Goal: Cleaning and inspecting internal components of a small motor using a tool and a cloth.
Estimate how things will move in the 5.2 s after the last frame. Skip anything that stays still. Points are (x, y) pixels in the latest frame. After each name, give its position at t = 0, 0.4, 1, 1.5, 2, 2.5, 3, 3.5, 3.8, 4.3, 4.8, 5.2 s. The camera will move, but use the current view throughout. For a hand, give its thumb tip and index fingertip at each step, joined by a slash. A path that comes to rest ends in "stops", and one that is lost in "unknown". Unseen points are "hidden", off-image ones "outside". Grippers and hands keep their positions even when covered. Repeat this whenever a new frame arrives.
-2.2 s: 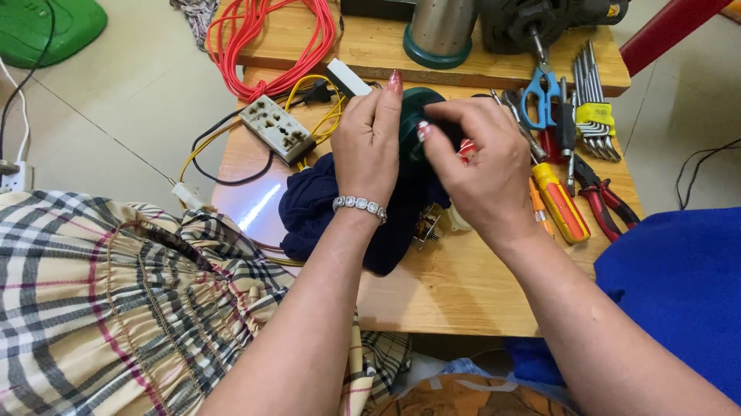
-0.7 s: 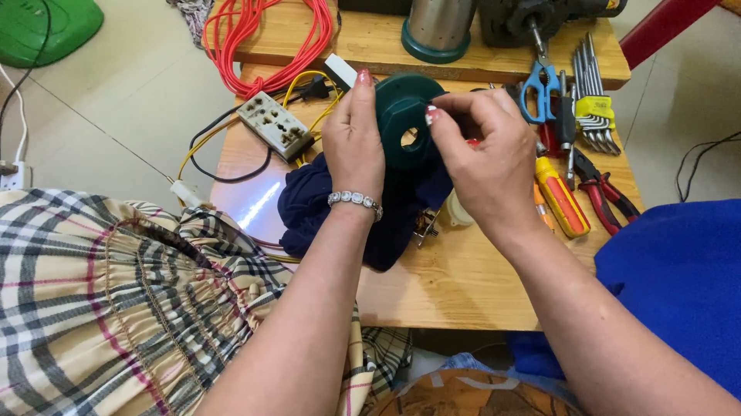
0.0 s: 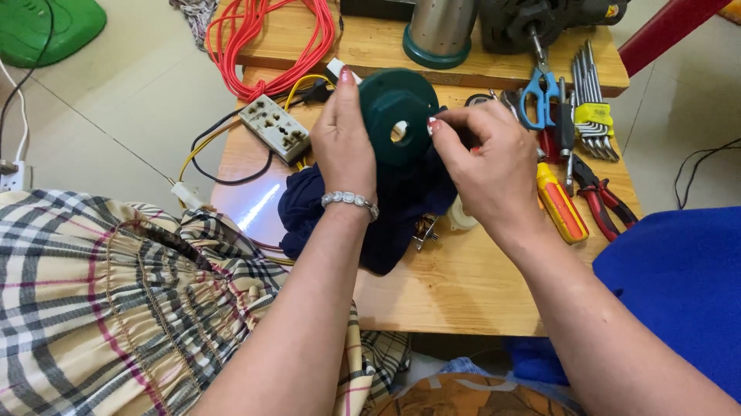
round dark green plastic motor cover: (398, 117) (392, 115) (416, 134) (389, 141) (380, 127) (400, 137) (411, 144) (426, 168) (413, 151) (418, 155) (420, 156) (418, 149)
navy blue cloth: (382, 217) (381, 212) (378, 217) (379, 224) (389, 210) (386, 220) (381, 225) (376, 236) (378, 227) (383, 231) (383, 229) (388, 228)
left hand: (345, 81)/(372, 89) (320, 90)/(362, 89) (376, 82)/(397, 114) (368, 87)/(398, 84) (322, 101)/(367, 89) (350, 84)/(387, 94) (376, 89)/(396, 95) (399, 107)/(425, 128) (379, 93)/(413, 109) (387, 94)/(415, 114) (393, 95)/(420, 115) (388, 97)/(405, 104)
right hand: (438, 127)/(440, 122) (449, 137)/(458, 93) (469, 137)/(458, 105) (410, 162)/(400, 131) (512, 118)/(509, 102) (477, 129)/(484, 92) (458, 152)/(464, 128) (464, 137)/(460, 114) (471, 143)/(460, 125) (473, 147)/(467, 127) (471, 151)/(460, 129) (454, 156)/(453, 135)

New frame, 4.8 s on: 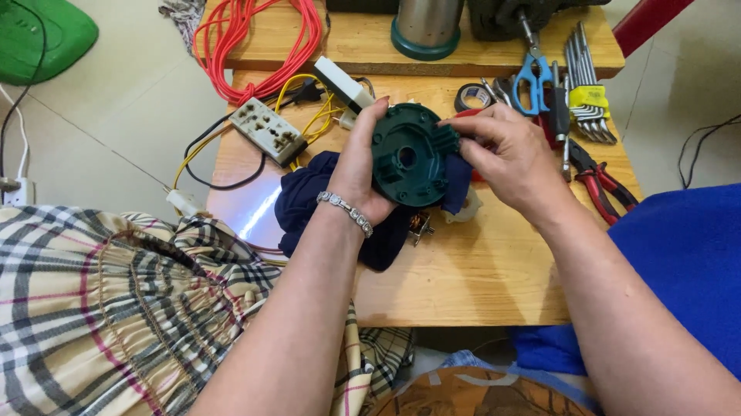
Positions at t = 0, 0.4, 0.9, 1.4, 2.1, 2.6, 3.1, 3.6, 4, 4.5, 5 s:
round dark green plastic motor cover: (411, 154) (408, 146) (414, 148) (414, 141) (410, 141) (393, 130) (418, 155) (393, 138) (408, 134) (404, 137) (418, 150)
navy blue cloth: (377, 229) (382, 227) (331, 212) (331, 213) (328, 213) (326, 211) (323, 212) (323, 213) (377, 225) (379, 227) (325, 211)
left hand: (380, 94)/(409, 112) (375, 95)/(394, 101) (384, 97)/(399, 90) (387, 94)/(404, 82) (378, 93)/(386, 87) (353, 82)/(363, 78) (400, 93)/(399, 106) (351, 90)/(368, 87) (356, 91)/(394, 93) (357, 85)/(395, 98) (389, 91)/(404, 106)
right hand: (462, 146)/(450, 124) (446, 152)/(444, 130) (444, 155)/(444, 144) (443, 150)/(443, 136) (444, 147)/(444, 133) (431, 151)/(436, 137) (430, 162)/(448, 124) (431, 153)/(428, 150) (456, 146)/(442, 136) (455, 143)/(450, 124) (456, 144)/(453, 121)

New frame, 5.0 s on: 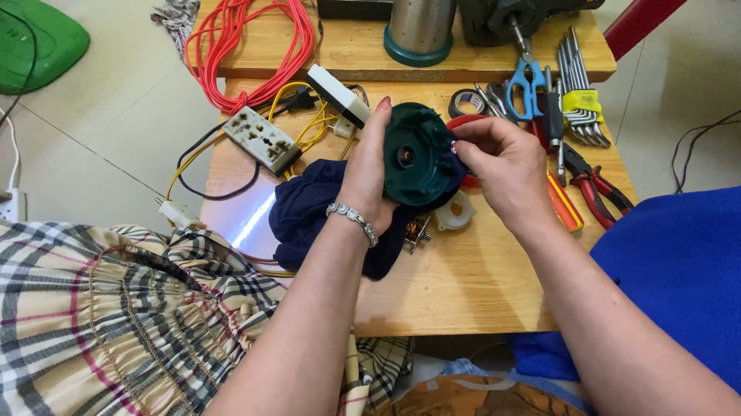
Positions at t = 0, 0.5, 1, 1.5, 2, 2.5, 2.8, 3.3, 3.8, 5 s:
round dark green plastic motor cover: (416, 154) (417, 146) (419, 151) (398, 126) (412, 138) (401, 124) (421, 129) (405, 138) (411, 143) (417, 146)
navy blue cloth: (322, 215) (327, 214) (321, 214) (320, 214) (317, 214) (322, 216) (374, 230) stops
left hand: (386, 95)/(401, 109) (395, 96)/(398, 100) (399, 95)/(405, 101) (356, 84)/(369, 78) (375, 90)/(386, 89) (360, 79)/(381, 78) (379, 72)/(410, 101) (362, 91)/(394, 102) (376, 93)/(399, 101) (387, 84)/(392, 107)
right hand: (453, 148)/(450, 125) (446, 155)/(444, 141) (459, 146)/(466, 136) (437, 152)/(438, 148) (451, 150)/(455, 133) (433, 148)/(434, 138) (476, 130)/(471, 121) (458, 141)/(453, 126) (466, 138)/(472, 116) (472, 130)/(475, 108)

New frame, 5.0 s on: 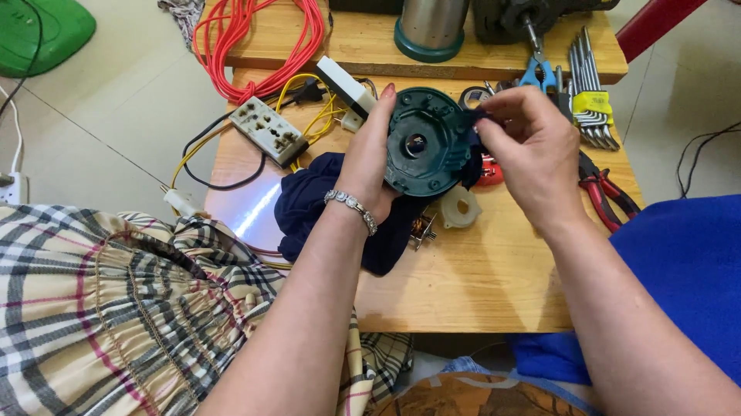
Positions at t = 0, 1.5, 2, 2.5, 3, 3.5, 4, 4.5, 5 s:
round dark green plastic motor cover: (424, 142) (429, 151) (431, 159) (427, 154) (404, 129) (409, 120) (402, 115) (400, 117) (394, 110)
navy blue cloth: (376, 226) (329, 211) (325, 210) (324, 209) (387, 211) (333, 210) (330, 207) (328, 210) (323, 209)
left hand: (396, 78)/(399, 102) (435, 96)/(426, 104) (435, 95)/(419, 115) (415, 81)/(407, 110) (355, 88)/(384, 95) (371, 84)/(386, 79) (363, 99)/(379, 75) (362, 95)/(382, 67) (349, 91)/(372, 72)
right hand: (480, 126)/(484, 104) (469, 128)/(464, 112) (473, 133)/(463, 116) (472, 128)/(459, 119) (482, 127)/(472, 106) (457, 148)/(457, 136) (445, 150)/(439, 137) (422, 162)/(414, 148) (423, 160)/(416, 147)

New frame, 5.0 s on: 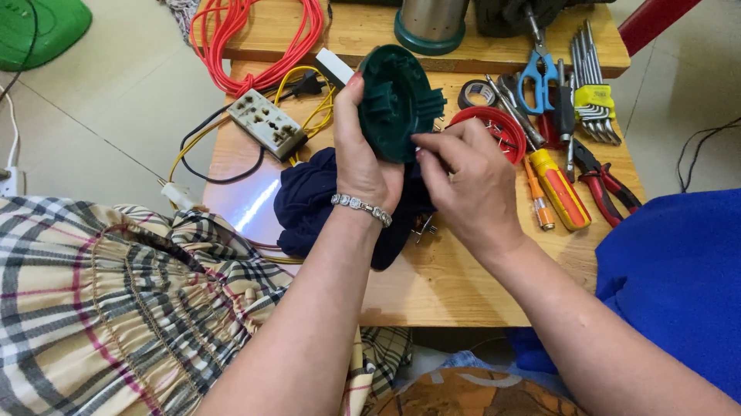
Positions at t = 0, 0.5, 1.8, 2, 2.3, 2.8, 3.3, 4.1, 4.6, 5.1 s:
round dark green plastic motor cover: (396, 104) (384, 104) (391, 108) (391, 111) (399, 107) (400, 113) (384, 107) (388, 104) (414, 111) (371, 100)
navy blue cloth: (324, 202) (320, 204) (322, 204) (321, 204) (321, 203) (323, 202) (316, 204) (316, 204) (326, 203) (381, 211)
left hand: (351, 84)/(375, 65) (336, 85)/(358, 67) (338, 73)/(359, 69) (334, 77)/(363, 72) (337, 79)/(381, 75) (337, 82)/(389, 81) (320, 76)/(356, 75) (327, 76)/(370, 70) (359, 94)/(399, 92) (305, 73)/(349, 65)
right hand: (425, 154)/(418, 141) (421, 160)/(411, 149) (425, 150)/(421, 134) (412, 157)/(405, 146) (395, 158)/(385, 149) (399, 164)/(387, 155) (409, 161)/(401, 152) (418, 145)/(410, 132) (404, 152)/(396, 141) (411, 153)/(401, 142)

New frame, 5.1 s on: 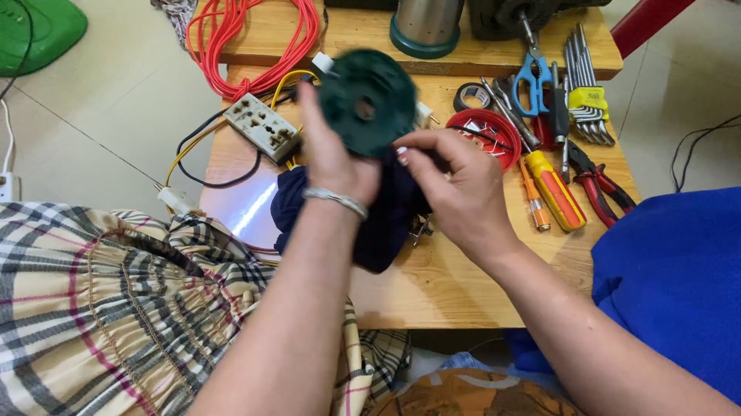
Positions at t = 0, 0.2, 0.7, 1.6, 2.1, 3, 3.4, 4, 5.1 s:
round dark green plastic motor cover: (366, 103) (325, 78) (345, 84) (410, 134) (456, 128) (461, 101) (404, 120) (430, 122) (457, 106)
navy blue cloth: (376, 214) (373, 210) (347, 215) (267, 207) stops
left hand: (301, 76)/(344, 68) (250, 80)/(298, 50) (272, 85)/(320, 59) (346, 101)/(384, 110) (342, 107)/(359, 123) (370, 91)/(407, 111) (378, 114)/(375, 94) (391, 109)/(397, 86) (405, 120)/(409, 109)
right hand: (406, 156)/(396, 144) (432, 144)/(424, 137) (377, 205)/(369, 182) (471, 124)/(459, 119) (507, 110)/(480, 128) (510, 108)/(492, 90) (443, 164)/(427, 139) (476, 129)/(458, 125) (504, 119)/(485, 110)

